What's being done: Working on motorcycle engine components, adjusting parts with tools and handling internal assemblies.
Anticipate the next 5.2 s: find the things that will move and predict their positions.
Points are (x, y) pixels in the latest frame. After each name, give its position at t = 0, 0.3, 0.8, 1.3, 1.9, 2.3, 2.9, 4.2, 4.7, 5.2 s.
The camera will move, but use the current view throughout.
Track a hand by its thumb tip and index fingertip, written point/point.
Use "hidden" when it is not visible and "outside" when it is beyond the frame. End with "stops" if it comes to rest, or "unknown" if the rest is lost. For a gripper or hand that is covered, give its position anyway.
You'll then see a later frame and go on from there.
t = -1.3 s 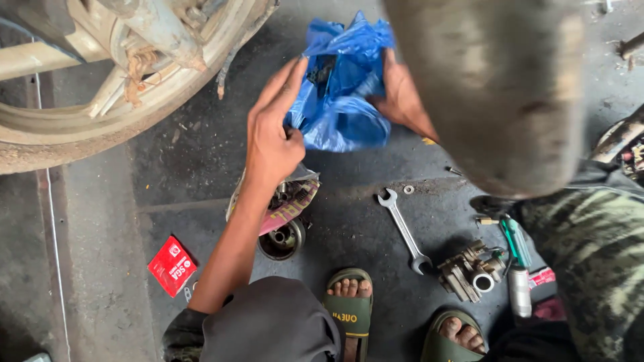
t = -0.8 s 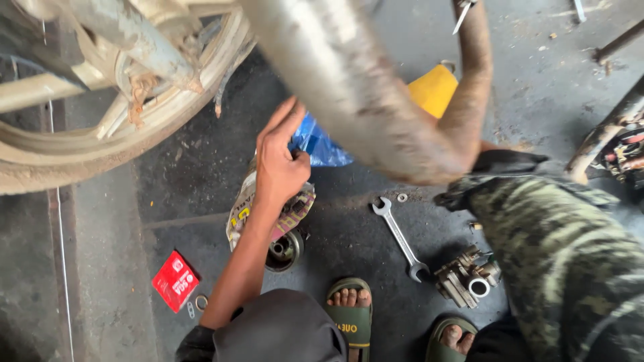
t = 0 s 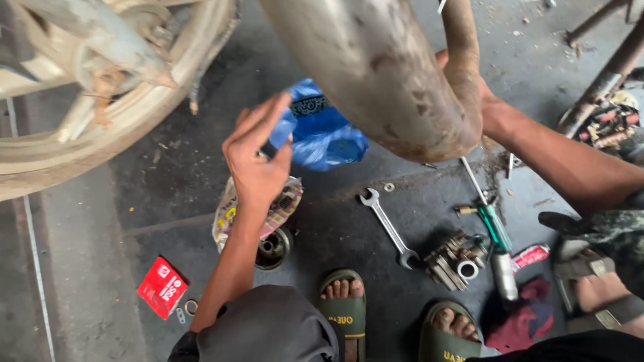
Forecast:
blue plastic bag: (320, 129) (311, 136) (322, 151) (319, 162) (348, 146) (355, 139) (364, 137) (370, 133) (363, 147) (366, 138)
left hand: (288, 135)/(283, 94) (296, 153)/(298, 114) (271, 153)/(277, 110) (267, 152)/(270, 105) (317, 169)/(339, 116) (316, 164)/(339, 110) (324, 158)/(345, 107) (330, 160)/(344, 104) (325, 166)/(350, 117) (326, 172)/(352, 129)
right hand: (351, 112)/(351, 99) (347, 165)/(334, 145) (338, 219)/(331, 215) (313, 277)/(269, 252) (347, 157)/(332, 140) (365, 149)/(352, 138) (381, 132)/(371, 125) (387, 103)/(380, 82) (400, 141)/(383, 132) (409, 145)/(400, 140)

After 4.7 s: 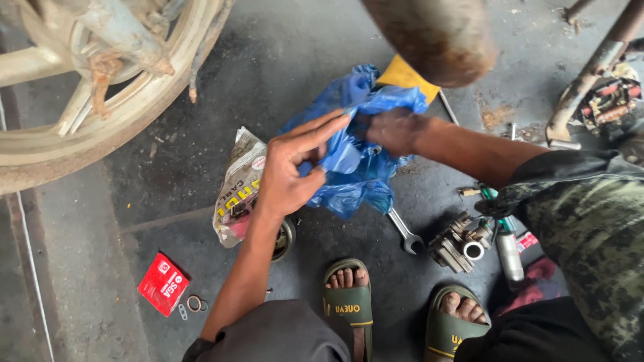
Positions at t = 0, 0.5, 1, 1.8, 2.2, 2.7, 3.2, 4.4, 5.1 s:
blue plastic bag: (354, 146) (355, 137) (349, 118) (337, 135) stops
left hand: (319, 167)/(343, 115) (319, 173)/(345, 128) (332, 141)/(326, 95) (274, 140)/(262, 123) (347, 106)/(335, 55) (477, 147)/(463, 50) (496, 104)/(463, 34) (543, 94)/(488, 30) (496, 71)/(446, 36)
right hand: (390, 139)/(372, 131) (398, 143)/(388, 138) (374, 112)/(353, 103) (409, 174)/(402, 158) (418, 173)/(412, 161) (424, 94)/(436, 93) outside outside (477, 152)/(480, 113)

